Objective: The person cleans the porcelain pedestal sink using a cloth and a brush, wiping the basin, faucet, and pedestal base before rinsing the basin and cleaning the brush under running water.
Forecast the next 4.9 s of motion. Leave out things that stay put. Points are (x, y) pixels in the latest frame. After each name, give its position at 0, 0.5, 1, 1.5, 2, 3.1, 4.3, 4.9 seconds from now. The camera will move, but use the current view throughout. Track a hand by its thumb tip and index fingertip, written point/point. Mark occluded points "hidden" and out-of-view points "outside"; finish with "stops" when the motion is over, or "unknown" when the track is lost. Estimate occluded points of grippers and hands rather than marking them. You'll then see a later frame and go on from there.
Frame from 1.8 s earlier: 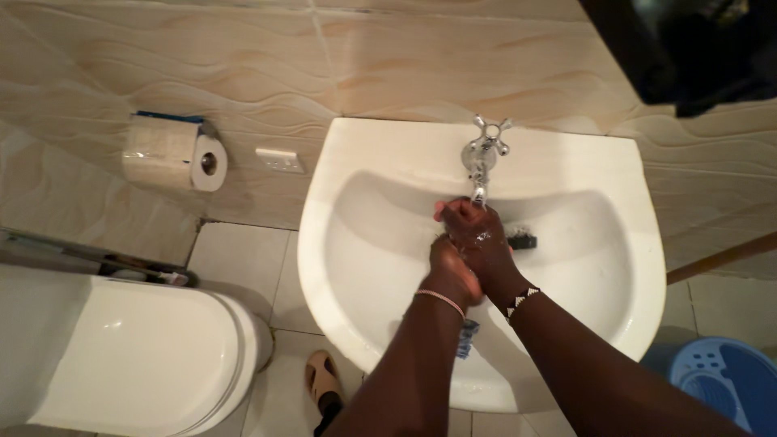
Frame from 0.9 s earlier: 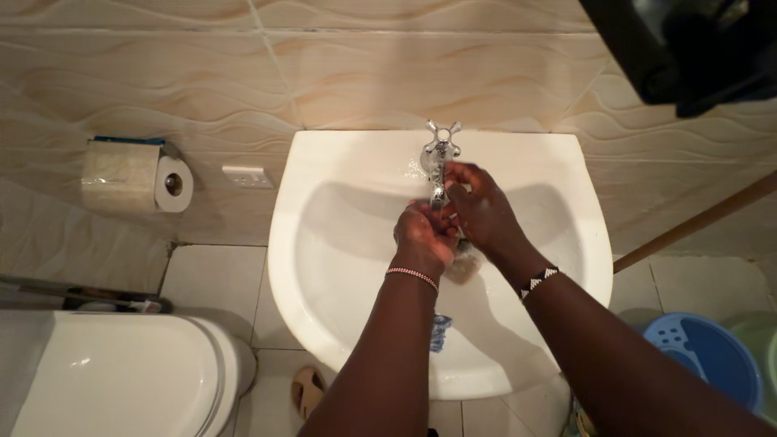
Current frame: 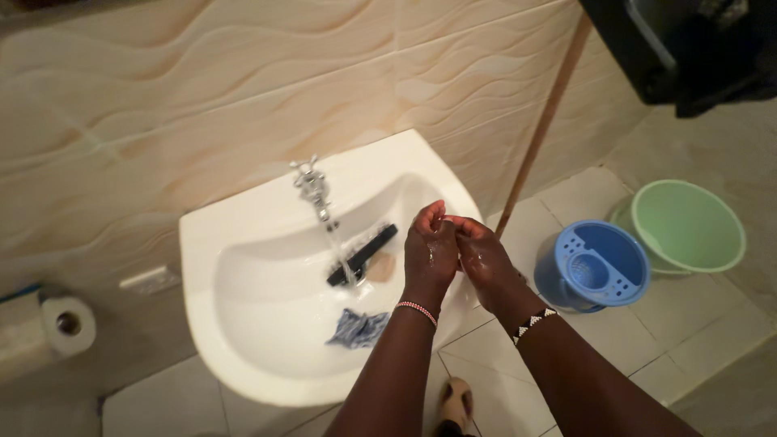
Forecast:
green and beige clog: hidden hidden (356, 250) (356, 250) (312, 223) (311, 279) (248, 218) (241, 253)
green and beige clog: hidden hidden (391, 287) (391, 287) (408, 264) (385, 322) (260, 231) (297, 244)
left hand: (444, 221)/(440, 204) (418, 220)/(413, 207) (397, 246)/(407, 238) (370, 265)/(368, 253) (381, 239)/(369, 219) (333, 295)/(322, 282) (308, 231)/(281, 221) (268, 245)/(246, 238)
right hand: (453, 234)/(439, 227) (430, 237)/(414, 231) (438, 275)/(426, 275) (410, 298)/(408, 291) (429, 314)/(420, 296) (442, 347)/(453, 345) (344, 237)/(382, 257) (327, 271)/(338, 278)

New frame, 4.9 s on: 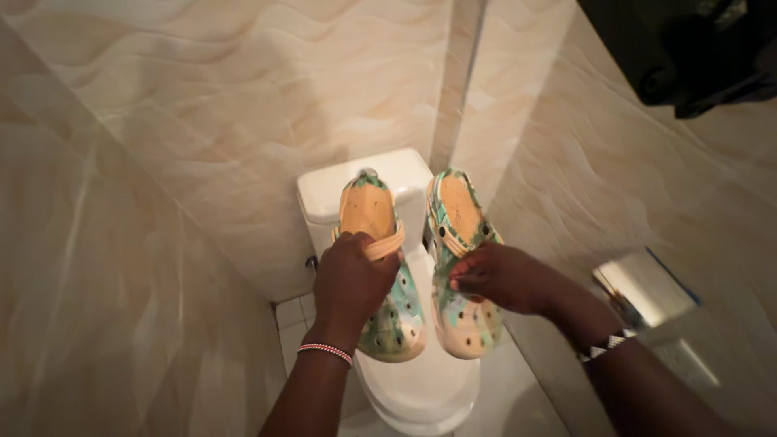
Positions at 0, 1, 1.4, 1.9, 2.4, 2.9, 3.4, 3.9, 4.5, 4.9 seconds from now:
green and beige clog: (379, 261) (383, 229) (283, 249) (283, 249) hidden hidden hidden hidden hidden hidden
green and beige clog: (461, 265) (433, 234) outside outside outside outside hidden hidden hidden hidden
blue cloth: (604, 380) (604, 380) (604, 380) (604, 380) (487, 291) (505, 235) (522, 258) (483, 290) (473, 245) (512, 246)
black scrub brush with white bristles: (637, 323) (637, 323) (637, 323) (637, 323) (637, 323) (588, 220) (541, 237) (530, 261) stops
beige soap bar: (632, 340) (632, 340) (632, 340) (632, 340) (632, 340) (632, 340) (546, 310) (483, 288) (510, 293) (537, 274)
chrome cross tap handle: hidden hidden hidden hidden (464, 143) (464, 143) (464, 143) (464, 143) (464, 143) (501, 160)
left hand: (398, 253)/(371, 242) (377, 260)/(371, 224) (369, 236)/(376, 209) (409, 268)/(418, 264) (401, 267)/(370, 220) (411, 267)/(385, 209) (383, 267)/(360, 212) (461, 296)/(453, 271) (464, 237)/(475, 231) (492, 251)/(497, 238)
right hand: (451, 284)/(456, 290) (449, 241)/(444, 226) (446, 247)/(446, 232) (463, 240)/(453, 246) (482, 307)/(489, 306) (508, 248)/(513, 240) (519, 285)/(524, 262) (508, 295)/(509, 286) (507, 264)/(512, 262) (510, 190)/(515, 179)

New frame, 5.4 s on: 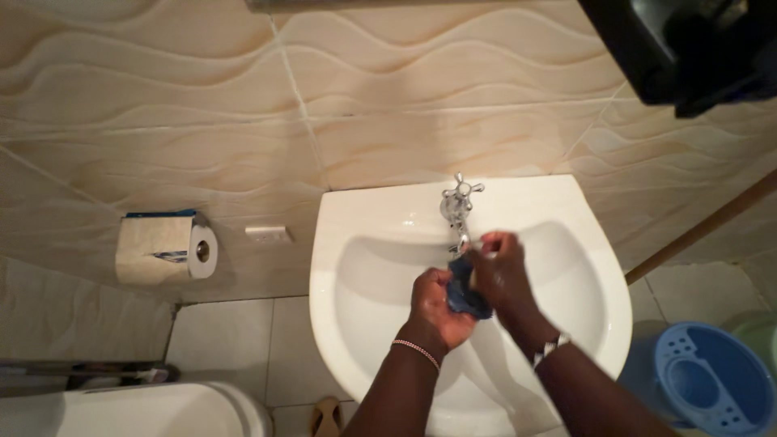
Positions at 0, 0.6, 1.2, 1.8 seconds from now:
blue cloth: (466, 289) (465, 303) (465, 318) hidden
left hand: (448, 271)/(473, 267) (442, 290)/(463, 292) (441, 273)/(465, 281) (448, 279)/(466, 281)
right hand: (462, 249)/(477, 242) (449, 281)/(448, 280) (464, 277)/(451, 280) (448, 293)/(448, 285)

